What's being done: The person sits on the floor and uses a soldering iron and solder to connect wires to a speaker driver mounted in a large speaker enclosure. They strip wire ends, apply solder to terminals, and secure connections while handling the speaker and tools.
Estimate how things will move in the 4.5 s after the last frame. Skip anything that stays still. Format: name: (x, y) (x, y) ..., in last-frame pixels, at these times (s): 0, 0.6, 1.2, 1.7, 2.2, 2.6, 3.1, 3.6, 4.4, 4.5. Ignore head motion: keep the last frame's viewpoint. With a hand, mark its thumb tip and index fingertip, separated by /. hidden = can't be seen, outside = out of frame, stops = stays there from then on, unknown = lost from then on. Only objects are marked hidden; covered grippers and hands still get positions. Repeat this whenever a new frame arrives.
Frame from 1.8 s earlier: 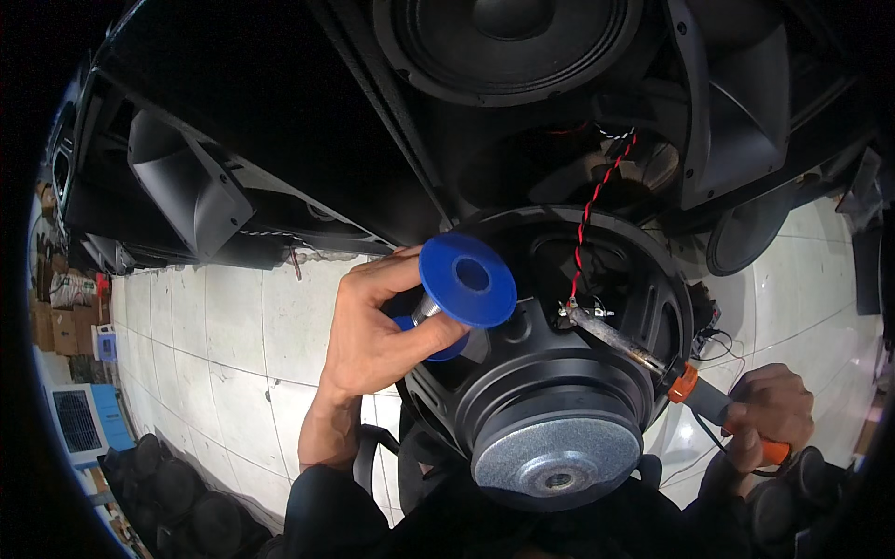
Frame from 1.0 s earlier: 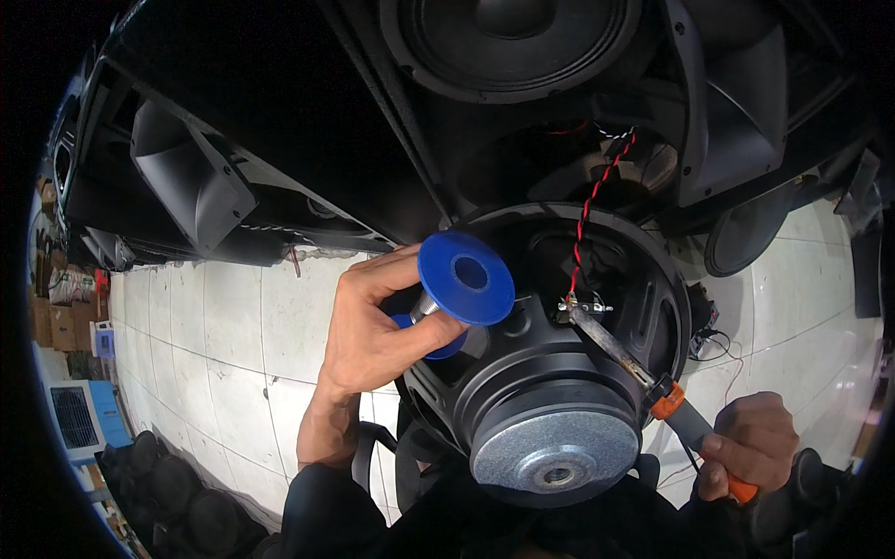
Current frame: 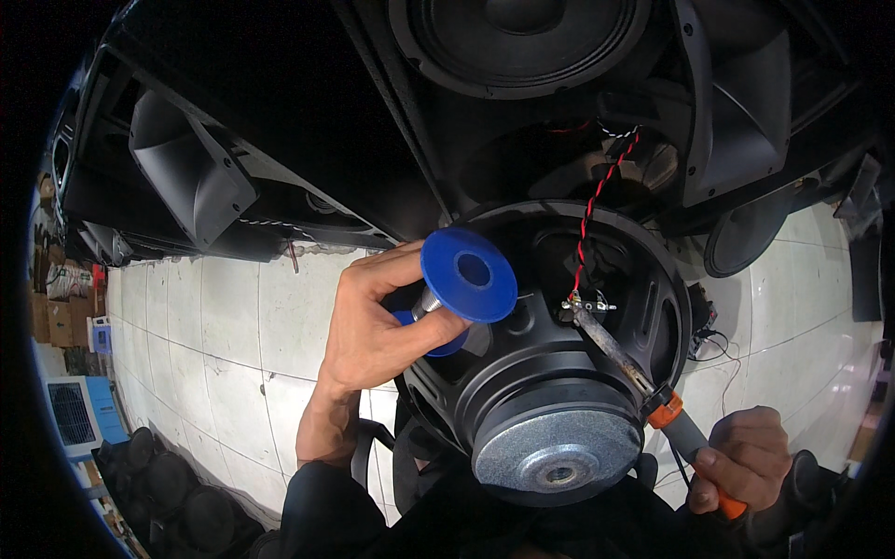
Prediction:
blue solder spool: (453, 291) (452, 289) (345, 293) (357, 323) (362, 336) (366, 347) hidden hidden hidden hidden
orange and grey soldering iron: (663, 407) (697, 387) (777, 363) (708, 360) (691, 348) hidden hidden hidden hidden hidden
red and black twisted wire: (590, 204) (590, 204) (590, 204) (590, 204) (590, 204) (590, 204) (590, 204) (596, 205) (607, 206) (610, 205)
right hand: (694, 490)/(703, 463) (728, 460)/(739, 441) (793, 394)/(792, 382) (723, 364)/(710, 367) (676, 347)/(681, 333) (695, 339)/(696, 327) (635, 267)/(632, 261) (600, 284)/(596, 280) (616, 292)/(615, 289) (619, 304)/(617, 297)

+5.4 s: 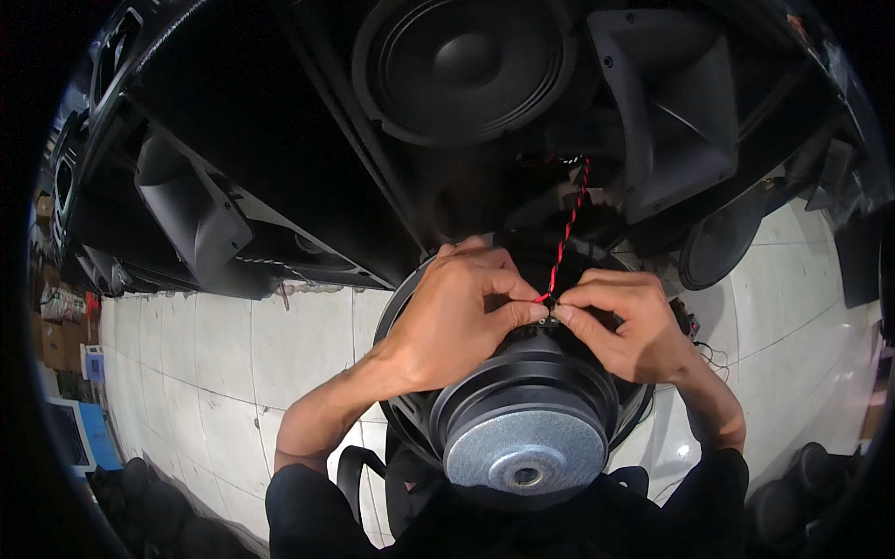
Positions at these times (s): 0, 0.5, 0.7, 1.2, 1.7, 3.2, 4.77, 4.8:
large black woofer with silver magnet: (520, 370) (519, 365) (518, 365) (549, 381) (402, 344) (518, 322) (539, 253) (537, 248)
left hand: (538, 318)/(531, 302) (521, 442)/(519, 352) (526, 520)/(551, 477) (474, 514)/(476, 476) (276, 350)/(293, 247) (466, 357)/(497, 350) (487, 313)/(523, 318) (486, 311)/(522, 318)
right hand: (564, 317)/(564, 310) (652, 272)/(651, 267) (650, 322)/(647, 330) (696, 308)/(681, 325) (722, 136)/(694, 240) (552, 300)/(532, 293) (547, 293)/(536, 262) (553, 307)/(542, 276)

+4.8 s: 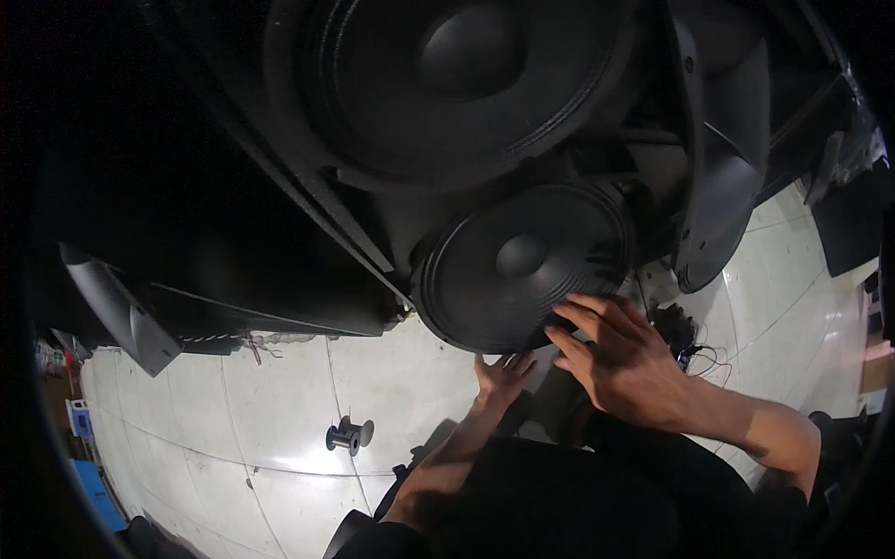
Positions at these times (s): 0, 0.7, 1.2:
left hand: (477, 345)/(515, 345) (614, 215)/(606, 168) (619, 221)/(593, 181)
right hand: (570, 360)/(557, 327) (613, 460)/(612, 436) (611, 460)/(612, 437)

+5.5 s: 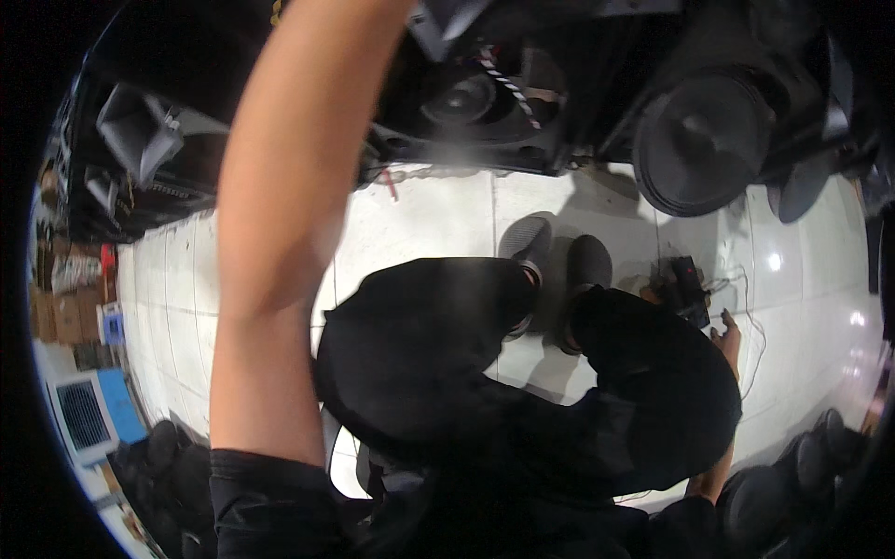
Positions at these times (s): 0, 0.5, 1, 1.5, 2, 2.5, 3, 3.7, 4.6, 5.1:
blue solder spool: hidden (435, 282) (464, 255) (439, 219) (452, 234) (463, 242) (459, 252) (470, 252) (480, 254) (483, 257)
right hand: (713, 329)/(724, 308) (776, 358)/(772, 304) (672, 402)/(675, 338) (645, 333)/(639, 297) (508, 220)/(509, 215) (544, 207)/(543, 203) (538, 226)/(543, 216) (532, 261)/(527, 242) (542, 244)/(544, 226) (540, 247)/(543, 230)

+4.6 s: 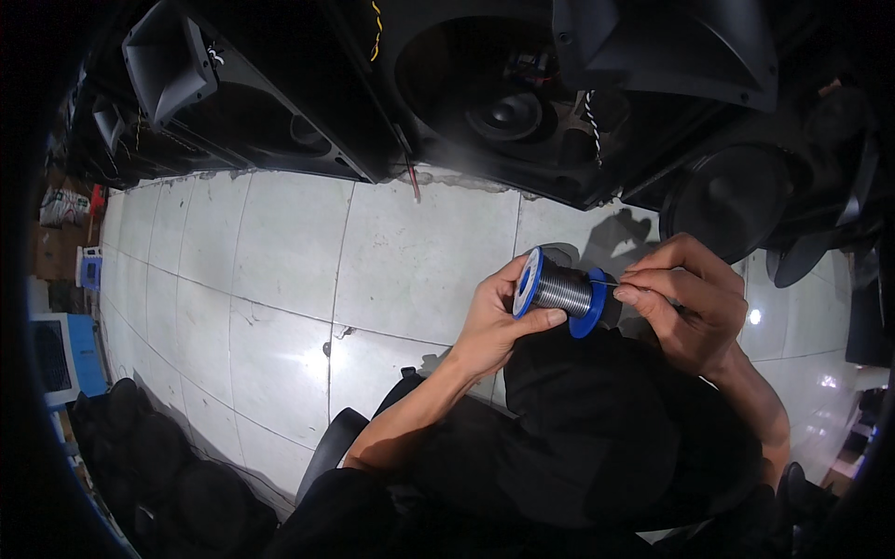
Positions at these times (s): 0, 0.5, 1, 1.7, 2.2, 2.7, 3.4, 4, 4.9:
blue solder spool: (559, 292) (562, 295) (450, 248) (353, 239) (338, 236) (338, 232) (325, 231) (321, 226) (308, 208)
black horn tweeter: (664, 42) (664, 42) (664, 42) (664, 42) (664, 42) (664, 42) (664, 42) (636, 16) (657, 38)
left hand: (565, 317)/(562, 269) (564, 320)/(565, 264) (450, 250)/(452, 248) (348, 230)/(354, 236) (342, 227)/(340, 236) (338, 235)/(325, 245) (318, 227)/(319, 227) (365, 164)/(361, 147) (408, 176)/(412, 160)
right hand: (619, 293)/(627, 279) (617, 297)/(627, 282) (604, 295)/(610, 274) (596, 301)/(597, 286) (621, 279)/(615, 264) (597, 249)/(598, 241) (580, 153)/(584, 145) outside (708, 35)/(745, 5)

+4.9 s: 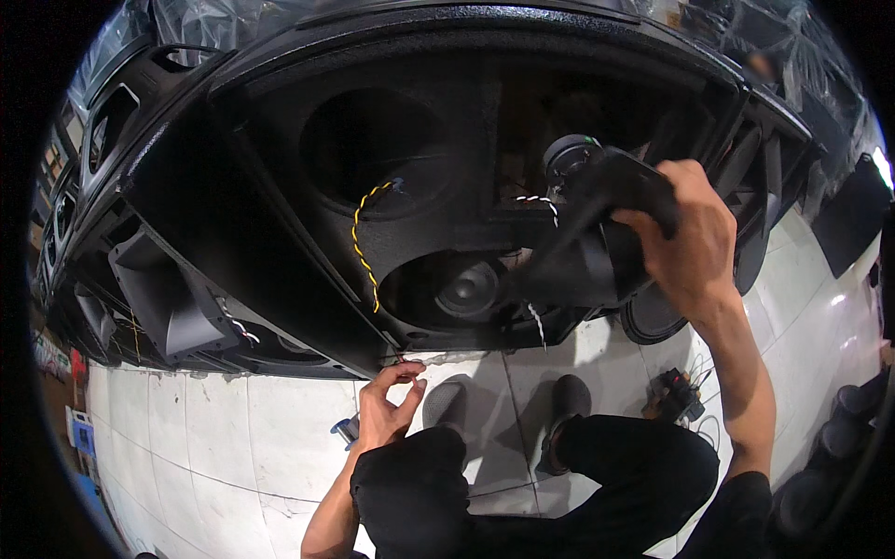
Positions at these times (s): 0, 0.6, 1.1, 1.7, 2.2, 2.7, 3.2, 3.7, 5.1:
black horn tweeter: (587, 224) (604, 239) (600, 243) (585, 244) (572, 240) (576, 247) (577, 248) (583, 249) (592, 250)
left hand: (422, 385)/(419, 370) (434, 384)/(431, 365) (431, 386)/(430, 369) (448, 383)/(446, 348) (519, 303)/(528, 279) (516, 309)/(530, 287) (512, 314)/(532, 290) (518, 314)/(534, 291) (603, 329)/(608, 294)
right hand: (626, 214)/(651, 174) (667, 275)/(683, 254) (659, 279)/(671, 266) (644, 275)/(676, 267) (647, 277)/(654, 265) (611, 209)/(624, 197) (612, 215)/(616, 204) (649, 217)/(648, 204) (628, 294)/(637, 282)

